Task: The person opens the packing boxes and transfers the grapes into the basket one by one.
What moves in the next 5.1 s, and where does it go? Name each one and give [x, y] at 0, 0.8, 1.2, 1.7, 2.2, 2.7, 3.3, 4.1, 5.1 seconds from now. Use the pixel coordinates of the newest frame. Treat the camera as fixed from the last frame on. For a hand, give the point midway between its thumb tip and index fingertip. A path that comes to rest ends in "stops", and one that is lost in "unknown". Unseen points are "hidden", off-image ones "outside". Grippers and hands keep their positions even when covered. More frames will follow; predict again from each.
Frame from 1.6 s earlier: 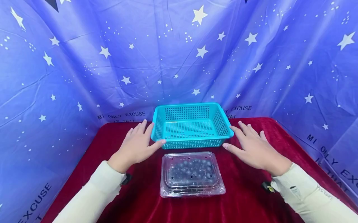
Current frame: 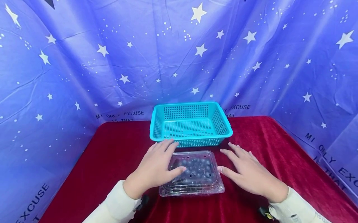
left hand: [186, 156] [200, 167] [211, 174] [223, 184] [225, 185] [225, 187] stops
right hand: [225, 160] [224, 172] [224, 176] [226, 181] [228, 188] [229, 194] stops

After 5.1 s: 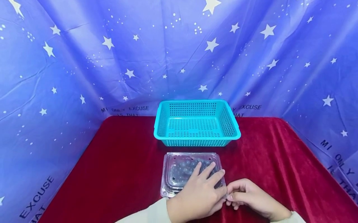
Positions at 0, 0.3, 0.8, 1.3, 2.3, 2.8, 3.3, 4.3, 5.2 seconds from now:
left hand: [230, 196] [229, 196] [230, 197] [230, 196] [229, 195] [227, 196] [227, 195] [223, 194] [217, 193]

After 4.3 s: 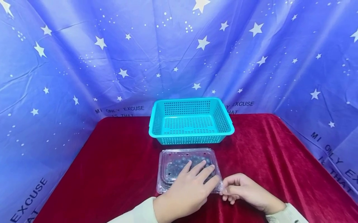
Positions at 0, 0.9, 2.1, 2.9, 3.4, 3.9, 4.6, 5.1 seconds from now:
left hand: [217, 187] [211, 187] [207, 185] [204, 185] [202, 186] [196, 186] [191, 183] [189, 184]

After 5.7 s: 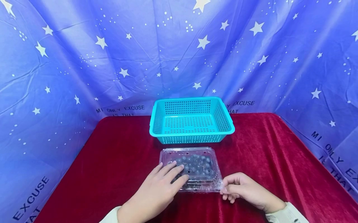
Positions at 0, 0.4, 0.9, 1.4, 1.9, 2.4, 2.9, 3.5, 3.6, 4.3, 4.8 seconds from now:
clear plastic clamshell box: [189, 169] [189, 170] [189, 169] [189, 170] [189, 169] [189, 169] [189, 167] [189, 166] [189, 165] [189, 160] [189, 157]
left hand: [186, 183] [183, 183] [182, 183] [182, 183] [181, 183] [182, 178] [183, 171] [180, 159] [179, 156] [172, 138] [168, 132]

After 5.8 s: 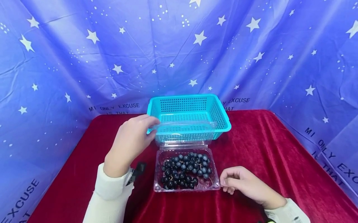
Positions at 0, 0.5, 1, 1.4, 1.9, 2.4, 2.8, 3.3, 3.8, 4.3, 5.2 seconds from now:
bunch of dark grapes: [186, 170] [186, 170] [186, 170] [186, 170] [186, 170] [186, 170] [186, 170] [167, 172] [166, 172] [168, 172] [170, 170]
right hand: [229, 185] [225, 181] [215, 173] [207, 171] [192, 173] [180, 176] [176, 178] [176, 179] [176, 181] [175, 176] [180, 173]

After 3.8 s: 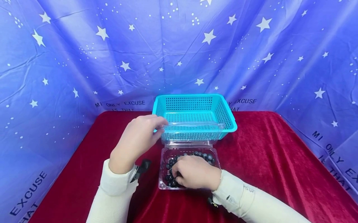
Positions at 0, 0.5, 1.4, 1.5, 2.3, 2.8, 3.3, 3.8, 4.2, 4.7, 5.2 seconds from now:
bunch of dark grapes: [172, 170] [173, 171] [175, 168] [176, 168] [183, 167] [185, 167] [188, 167] [191, 167] [192, 167] stops
right hand: [181, 180] [180, 175] [185, 172] [186, 172] [190, 170] [193, 169] [193, 164] [201, 166] [203, 166] [206, 172] [210, 179]

